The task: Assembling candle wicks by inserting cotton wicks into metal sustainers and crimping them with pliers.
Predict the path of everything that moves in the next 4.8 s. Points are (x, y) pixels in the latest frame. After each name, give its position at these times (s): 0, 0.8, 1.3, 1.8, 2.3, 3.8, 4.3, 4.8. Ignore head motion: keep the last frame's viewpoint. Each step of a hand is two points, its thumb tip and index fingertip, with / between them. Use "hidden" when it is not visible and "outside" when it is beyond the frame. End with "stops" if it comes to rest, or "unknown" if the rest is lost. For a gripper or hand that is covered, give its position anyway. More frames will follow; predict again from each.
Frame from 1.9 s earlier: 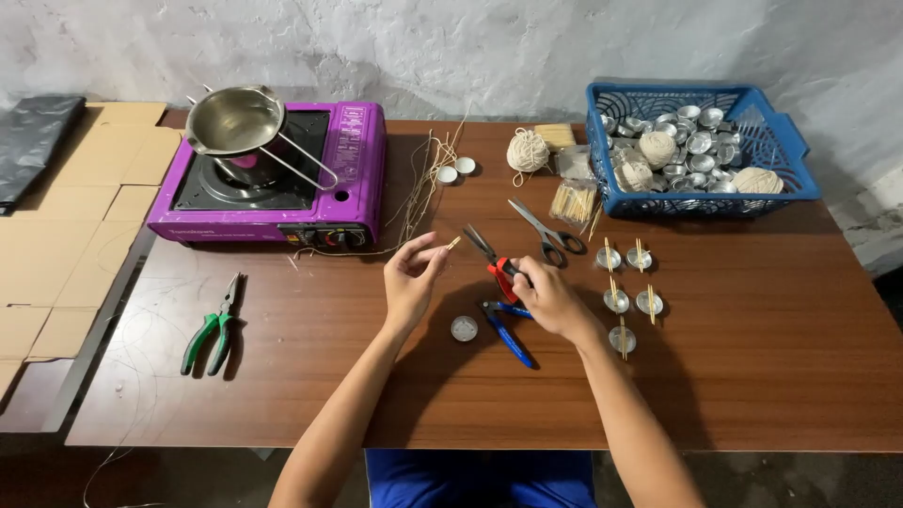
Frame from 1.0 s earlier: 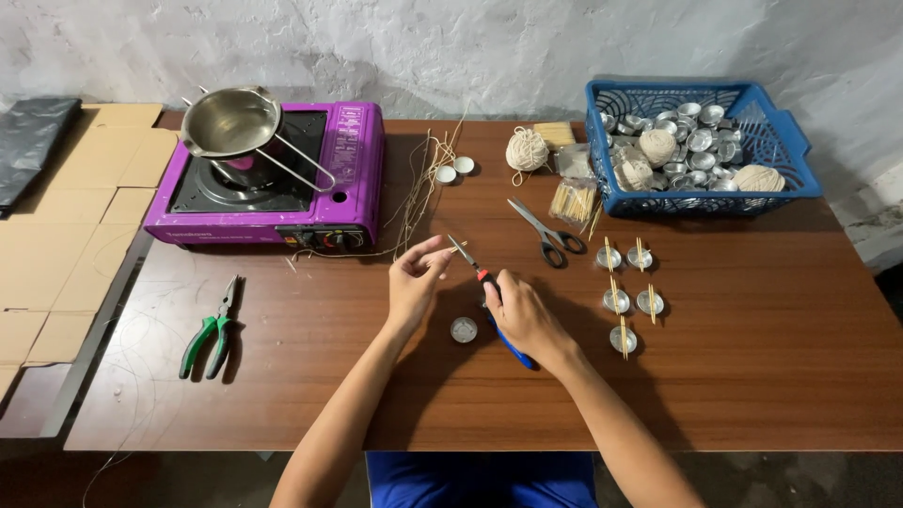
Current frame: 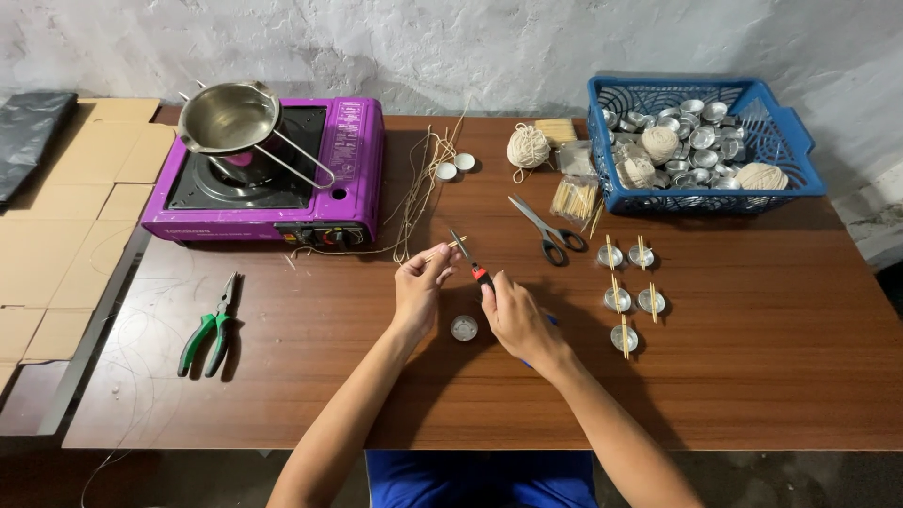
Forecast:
red-handled long-nose pliers: (477, 270) (477, 268) (476, 268) (484, 259) (508, 253) stops
pair of wooden toothpicks: (457, 241) (457, 242) (455, 242) (446, 242) (442, 245) (475, 273) stops
left hand: (449, 247)/(449, 244) (449, 248)/(449, 244) (447, 247)/(448, 242) (439, 247)/(440, 242) (436, 248)/(435, 242) (402, 266)/(398, 264) (415, 261)/(407, 258) (421, 256)/(413, 257)
right hand: (484, 289)/(495, 297) (477, 290)/(492, 295) (478, 288)/(493, 287) (486, 276)/(495, 272) (510, 267)/(531, 266) (491, 274)/(494, 272) (496, 310)/(501, 303) (505, 346)/(513, 327)

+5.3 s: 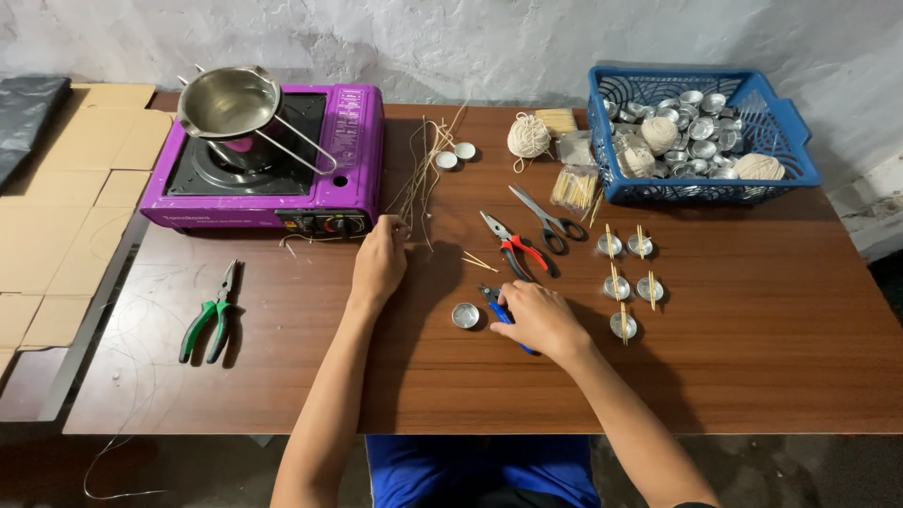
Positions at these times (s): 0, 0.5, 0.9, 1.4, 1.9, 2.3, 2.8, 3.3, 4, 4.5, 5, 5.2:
black-handled scissors: (546, 217) (546, 217) (546, 217) (542, 217) (542, 205) (501, 234) (485, 230) (487, 226) (485, 222) (483, 218) stops
long waxed wick string: (344, 238) (338, 243) (347, 238) (369, 222) (371, 234) (380, 232) (385, 229) (385, 230) (382, 233) stops
left hand: (403, 229)/(401, 227) (430, 238)/(412, 235) (409, 226)/(400, 225) (439, 225)/(443, 210) (451, 193)/(453, 189) (466, 208)/(442, 198) (469, 230)/(453, 215) (471, 227)/(451, 216) (472, 232)/(455, 220) (472, 233)/(453, 221) (470, 234)/(455, 221) (460, 222)/(450, 213)
right hand: (500, 327)/(505, 307) (505, 328)/(514, 321) (524, 282)/(535, 283) (550, 241)/(557, 227) (544, 234)/(550, 210) (496, 250)/(495, 265) (473, 260)/(477, 268) (471, 253)/(476, 268) (470, 263)/(477, 273) (470, 263)/(478, 274) (478, 265)/(484, 279) (490, 271)/(491, 276)

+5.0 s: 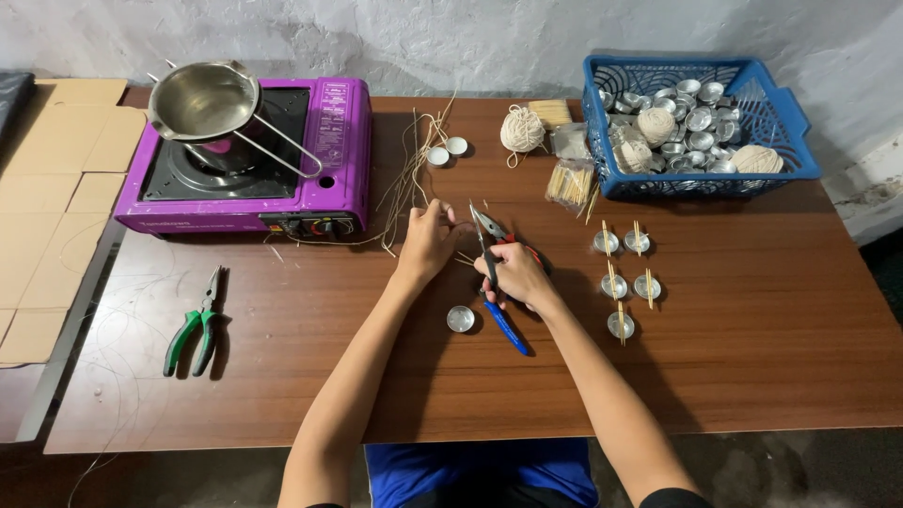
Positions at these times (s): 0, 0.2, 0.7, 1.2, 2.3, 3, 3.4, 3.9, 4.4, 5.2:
pair of wooden toothpicks: (464, 258) (464, 258) (464, 258) (464, 258) (484, 225) (499, 232) (505, 230) (508, 232) (515, 241) (526, 243)
black-handled scissors: (483, 244) (488, 242) (539, 217) stops
short wick piece: hidden (491, 199) (491, 199) (491, 199) (511, 233) stops
left hand: (465, 231)/(449, 218) (455, 219)/(444, 211) (435, 223)/(429, 216) (436, 228)/(431, 218) (482, 229)/(485, 224) (486, 219)/(481, 216) (491, 219)/(486, 221) (489, 219)/(487, 225) (504, 225)/(500, 231) (504, 231)/(502, 227)
right hand: (475, 264)/(481, 279) (487, 271)/(488, 275) (542, 245)/(552, 237) (512, 210)/(517, 204) (515, 231)/(513, 220) (510, 240)/(509, 233) (514, 238)/(516, 233) (521, 235)/(519, 231) (514, 242)/(513, 234) (508, 245)/(510, 232)

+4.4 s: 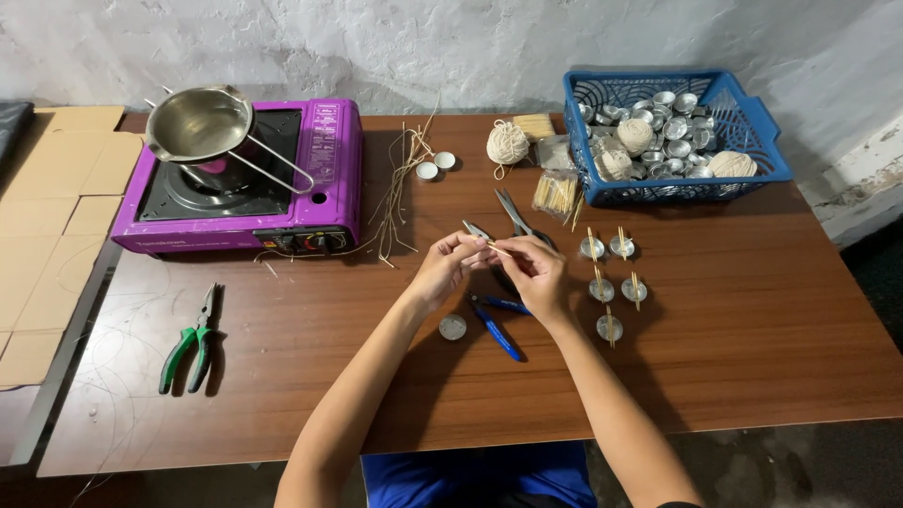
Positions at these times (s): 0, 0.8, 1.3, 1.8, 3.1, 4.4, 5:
left hand: (489, 235)/(485, 242) (490, 242)/(488, 237) (499, 243)/(498, 243) (499, 244)/(495, 241) (496, 255)/(494, 253) (492, 256)/(491, 264) (487, 263)/(488, 272)

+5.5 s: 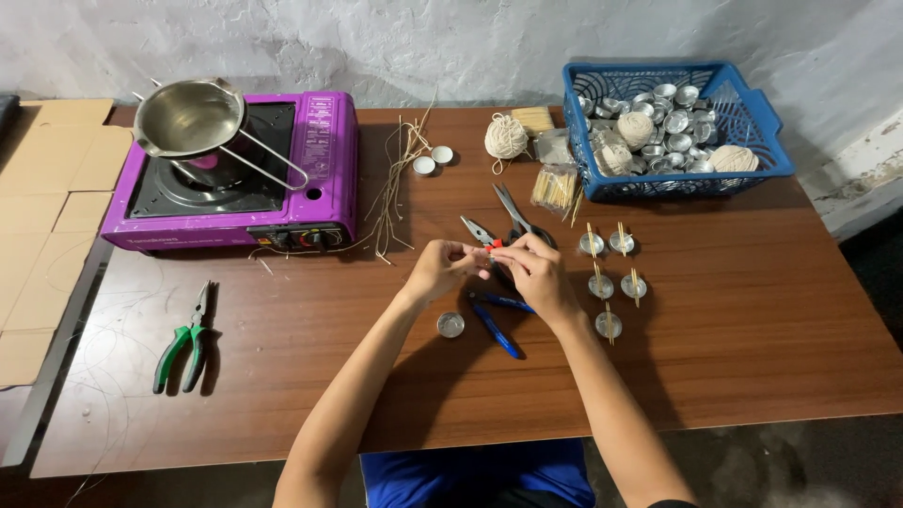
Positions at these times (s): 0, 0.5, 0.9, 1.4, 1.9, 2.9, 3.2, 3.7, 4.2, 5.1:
left hand: (486, 256)/(490, 262) (490, 244)/(490, 255) (494, 247)/(494, 251) (489, 246)/(489, 251) (484, 242)/(487, 254) (490, 247)/(490, 248) (491, 247)/(492, 246) (490, 247)/(492, 249) (489, 246)/(493, 244) (462, 246)/(464, 248)
right hand: (495, 254)/(491, 253) (498, 245)/(497, 247) (497, 245)/(494, 242) (497, 247)/(494, 243) (498, 251)/(507, 226) (500, 241)/(496, 240) (501, 242)/(497, 239) (499, 244)/(497, 240) (499, 241)/(498, 240) (481, 268)/(483, 252)

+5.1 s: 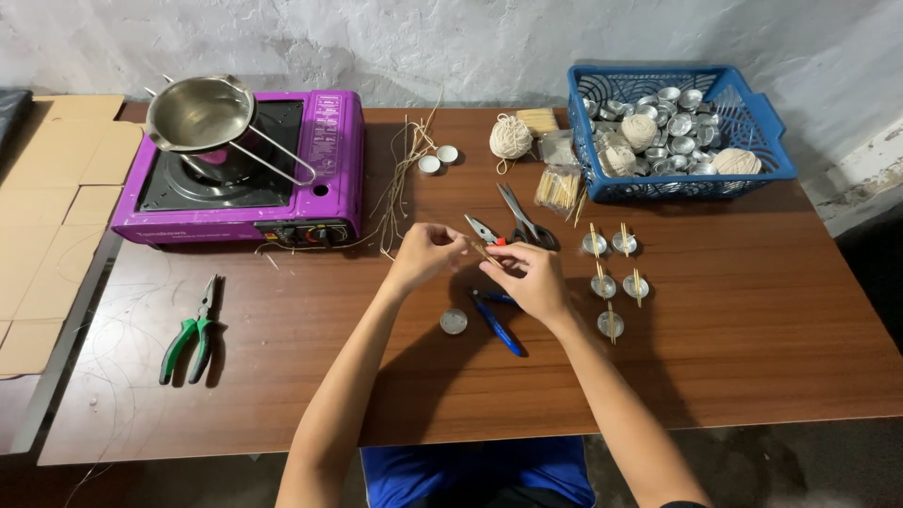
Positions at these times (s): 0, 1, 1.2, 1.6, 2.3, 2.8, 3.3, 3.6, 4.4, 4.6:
pair of wooden toothpicks: (485, 255) (480, 278) (478, 282) (460, 299) (454, 316) (453, 321) (451, 324) (451, 325) (454, 332) (454, 332)
left hand: (466, 243)/(467, 246) (467, 256)/(466, 268) (462, 262)/(463, 273) (453, 282)/(452, 287) (446, 301)/(443, 300) (445, 302)/(441, 305) (443, 307)/(436, 309) (441, 307)/(435, 307) (429, 302)/(423, 305) (432, 302)/(424, 305)
right hand: (484, 265)/(486, 250) (485, 274)/(481, 261) (482, 282)/(477, 269) (468, 311)/(468, 304) (459, 331)/(475, 328) (454, 336)/(469, 329) (452, 342)/(466, 334) (457, 342)/(469, 332) (465, 341)/(446, 318) (465, 340)/(448, 317)

